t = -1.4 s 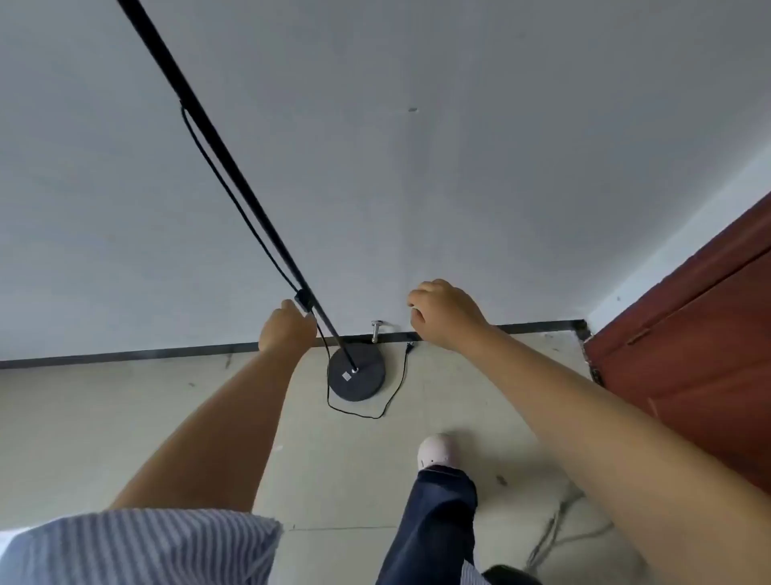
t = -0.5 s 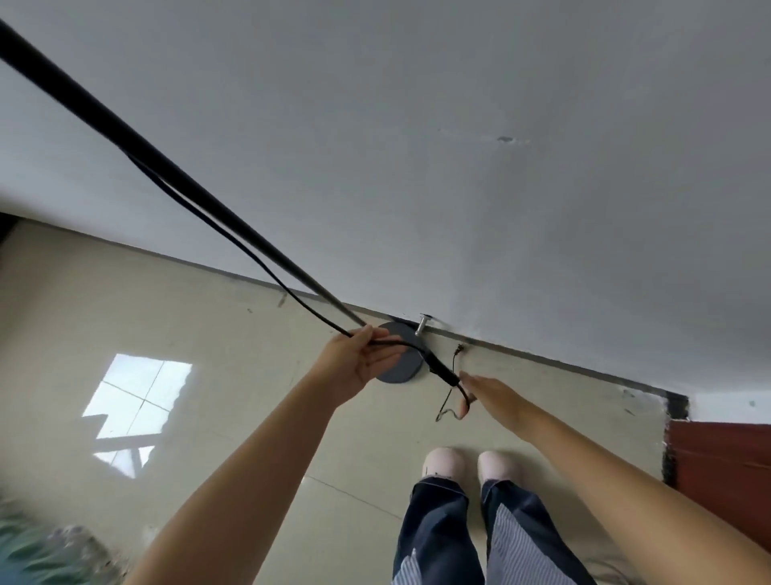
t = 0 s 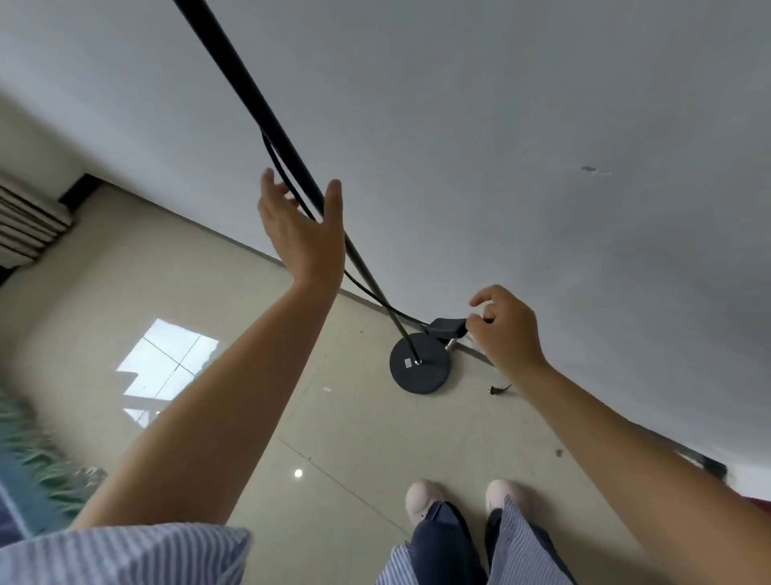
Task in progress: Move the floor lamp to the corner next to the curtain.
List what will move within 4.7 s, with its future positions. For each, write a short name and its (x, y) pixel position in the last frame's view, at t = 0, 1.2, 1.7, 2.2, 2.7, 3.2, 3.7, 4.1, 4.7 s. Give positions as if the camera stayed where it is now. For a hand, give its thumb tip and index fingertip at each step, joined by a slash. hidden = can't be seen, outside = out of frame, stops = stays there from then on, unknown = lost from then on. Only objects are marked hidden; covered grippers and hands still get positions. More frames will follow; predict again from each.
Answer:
black floor lamp: (318, 199) (133, 222) outside outside outside outside outside outside outside
black power cord with switch and plug: (448, 328) (225, 307) (6, 297) outside outside outside outside outside outside
left hand: (332, 183)/(275, 171) (90, 189)/(80, 185) outside outside outside outside outside outside outside
right hand: (478, 320)/(469, 310) (224, 273)/(223, 276) (8, 264)/outside outside outside outside outside outside outside

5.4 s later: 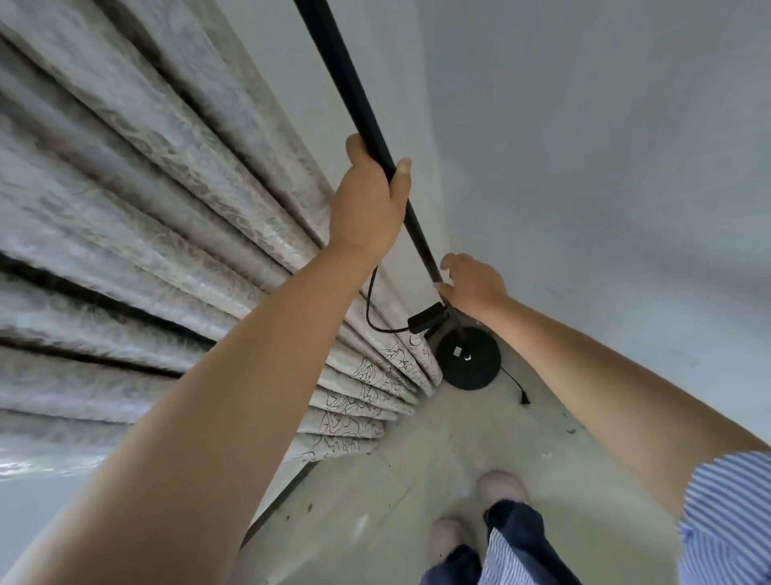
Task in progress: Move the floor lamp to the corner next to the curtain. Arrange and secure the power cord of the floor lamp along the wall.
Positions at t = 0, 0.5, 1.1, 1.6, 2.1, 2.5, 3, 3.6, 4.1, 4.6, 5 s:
black floor lamp: (416, 234) (412, 209) stops
black power cord with switch and plug: (428, 318) (473, 489) outside outside (706, 487) (603, 343) (557, 307) (553, 299) (561, 299) (579, 325) (624, 364)
left hand: (396, 151)/(358, 129) (423, 391)/(416, 358) (488, 569)/(500, 571) outside (609, 435)/(587, 434) (543, 343)/(547, 336) (527, 303)/(534, 295) (508, 291)/(518, 298) (512, 301)/(525, 305) (552, 308)/(559, 307) (603, 353)/(596, 343)
right hand: (435, 281)/(442, 270) (505, 531)/(498, 543) outside outside outside (657, 357)/(640, 356) (579, 312)/(578, 310) (575, 304)/(575, 305) (586, 306)/(584, 306) (592, 346)/(587, 333) (647, 383)/(636, 391)

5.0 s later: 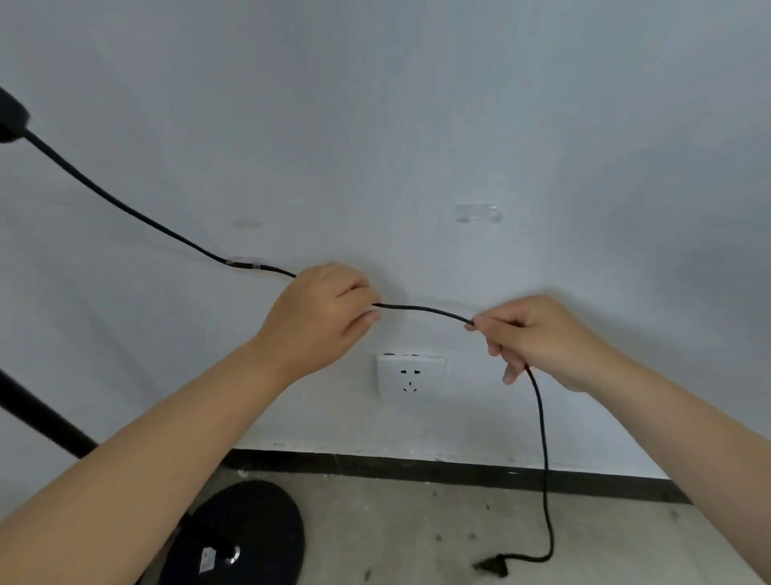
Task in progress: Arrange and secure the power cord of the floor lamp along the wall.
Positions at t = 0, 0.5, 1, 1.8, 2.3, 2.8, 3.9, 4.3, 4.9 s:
black power cord with switch and plug: (416, 308) (485, 241) (482, 211) (548, 208) (496, 250) (489, 244) (492, 236) (490, 237) (529, 384)
left hand: (372, 305)/(359, 310) (438, 241)/(429, 243) (436, 213)/(423, 223) (484, 222)/(504, 214) (496, 307)/(514, 311) (513, 321)/(521, 332) (541, 294)/(542, 307) (490, 332)/(505, 326) (408, 501)/(406, 473)
right hand: (468, 323)/(464, 340) (530, 223)/(524, 225) (537, 176)/(525, 184) (599, 195)/(575, 202) (582, 335)/(569, 340) (565, 359)/(573, 373) (591, 372)/(593, 381) (547, 379)/(537, 381) (477, 442)/(472, 457)

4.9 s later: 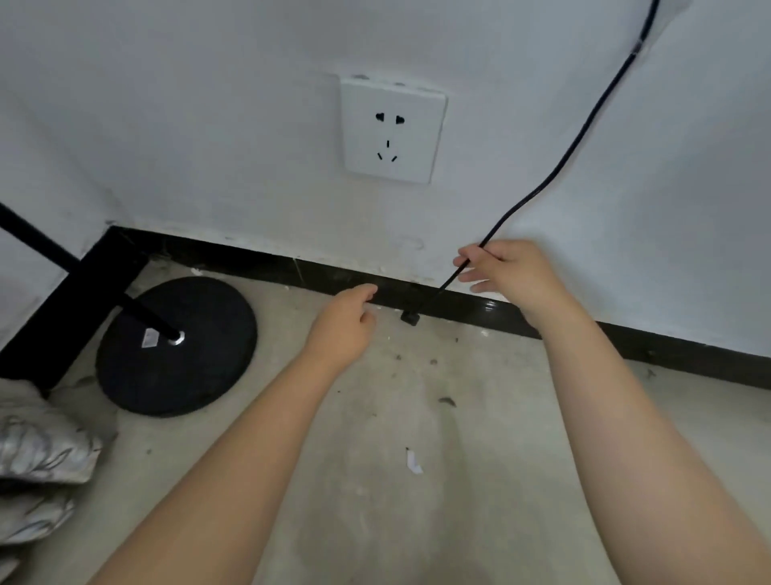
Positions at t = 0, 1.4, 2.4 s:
black power cord with switch and plug: (557, 171) (531, 175) (569, 182)
left hand: (365, 305)/(370, 280) (359, 274)/(365, 279) (364, 236)/(360, 198)
right hand: (463, 248)/(452, 261) (444, 233)/(443, 237) (480, 248)/(481, 261)

